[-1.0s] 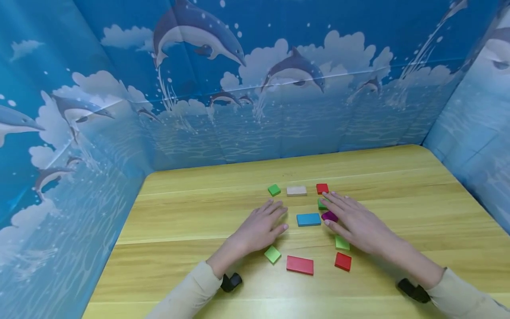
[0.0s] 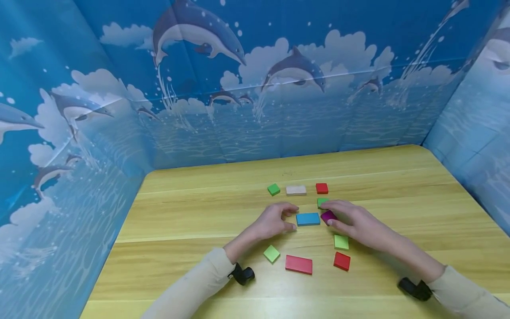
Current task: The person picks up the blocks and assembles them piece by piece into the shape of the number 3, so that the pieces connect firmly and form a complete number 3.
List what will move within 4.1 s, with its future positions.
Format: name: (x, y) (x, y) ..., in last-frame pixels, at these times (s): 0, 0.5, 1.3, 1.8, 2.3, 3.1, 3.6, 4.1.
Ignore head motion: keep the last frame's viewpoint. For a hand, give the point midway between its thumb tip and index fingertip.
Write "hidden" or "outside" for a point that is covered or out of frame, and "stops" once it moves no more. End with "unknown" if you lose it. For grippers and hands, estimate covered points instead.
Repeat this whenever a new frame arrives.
blue rectangular block: (308, 219) (308, 218) (295, 218) stops
purple square block: (328, 217) (329, 216) (328, 217) (329, 218) (325, 218) (310, 217) stops
left hand: (305, 218) (311, 220) (298, 219) stops
right hand: (332, 215) (333, 215) (331, 215) (334, 218) (332, 219) (317, 218) (314, 218) (316, 213)

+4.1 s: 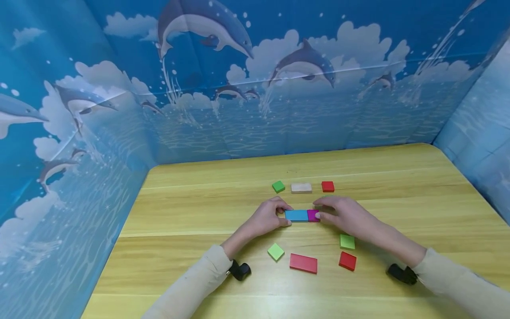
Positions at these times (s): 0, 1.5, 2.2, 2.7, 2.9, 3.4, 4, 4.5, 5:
right hand: (322, 212) (323, 202) (322, 201) (319, 203) (319, 203) (319, 204) (321, 203) (331, 215) (344, 237)

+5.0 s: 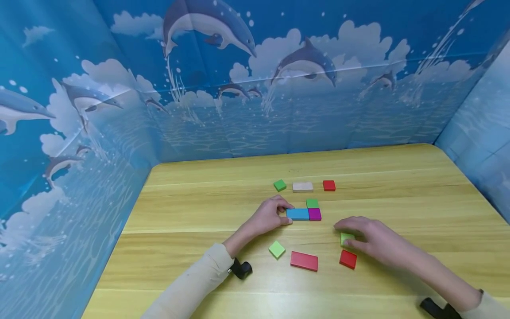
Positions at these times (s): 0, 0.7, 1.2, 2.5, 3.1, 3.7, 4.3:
light green square block: (347, 239) (346, 238) (340, 236) (319, 231) (317, 231) (319, 230) (318, 226)
right hand: (345, 235) (352, 239) (347, 237) (325, 232) (323, 233) (326, 232) (326, 228)

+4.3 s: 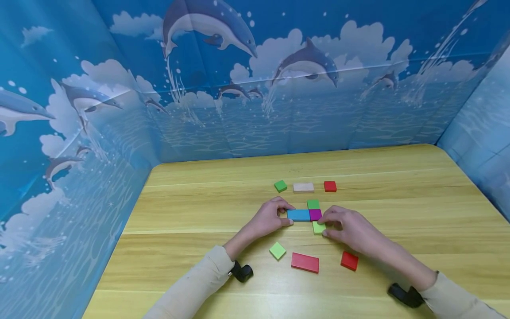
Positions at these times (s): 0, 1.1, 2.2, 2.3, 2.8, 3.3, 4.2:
red square block: (349, 261) (349, 261) (349, 261) (349, 261) (349, 260) (346, 258) (322, 245)
right hand: (327, 229) (326, 228) (345, 249) (347, 253) (351, 261) (352, 262) (330, 246)

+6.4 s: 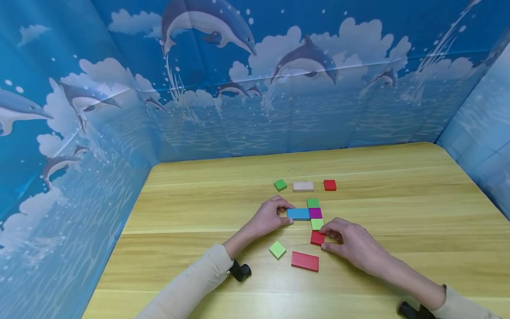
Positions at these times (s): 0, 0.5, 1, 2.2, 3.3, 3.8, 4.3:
right hand: (328, 241) (329, 240) (329, 238) (322, 218) stops

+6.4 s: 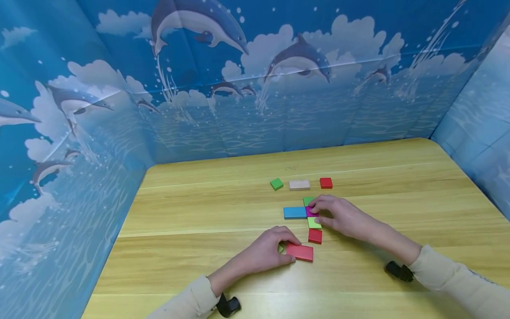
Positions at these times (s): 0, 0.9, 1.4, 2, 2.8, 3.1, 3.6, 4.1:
left hand: (307, 253) (306, 249) (306, 248) (306, 249) (289, 248) (287, 250) (287, 247) (289, 244)

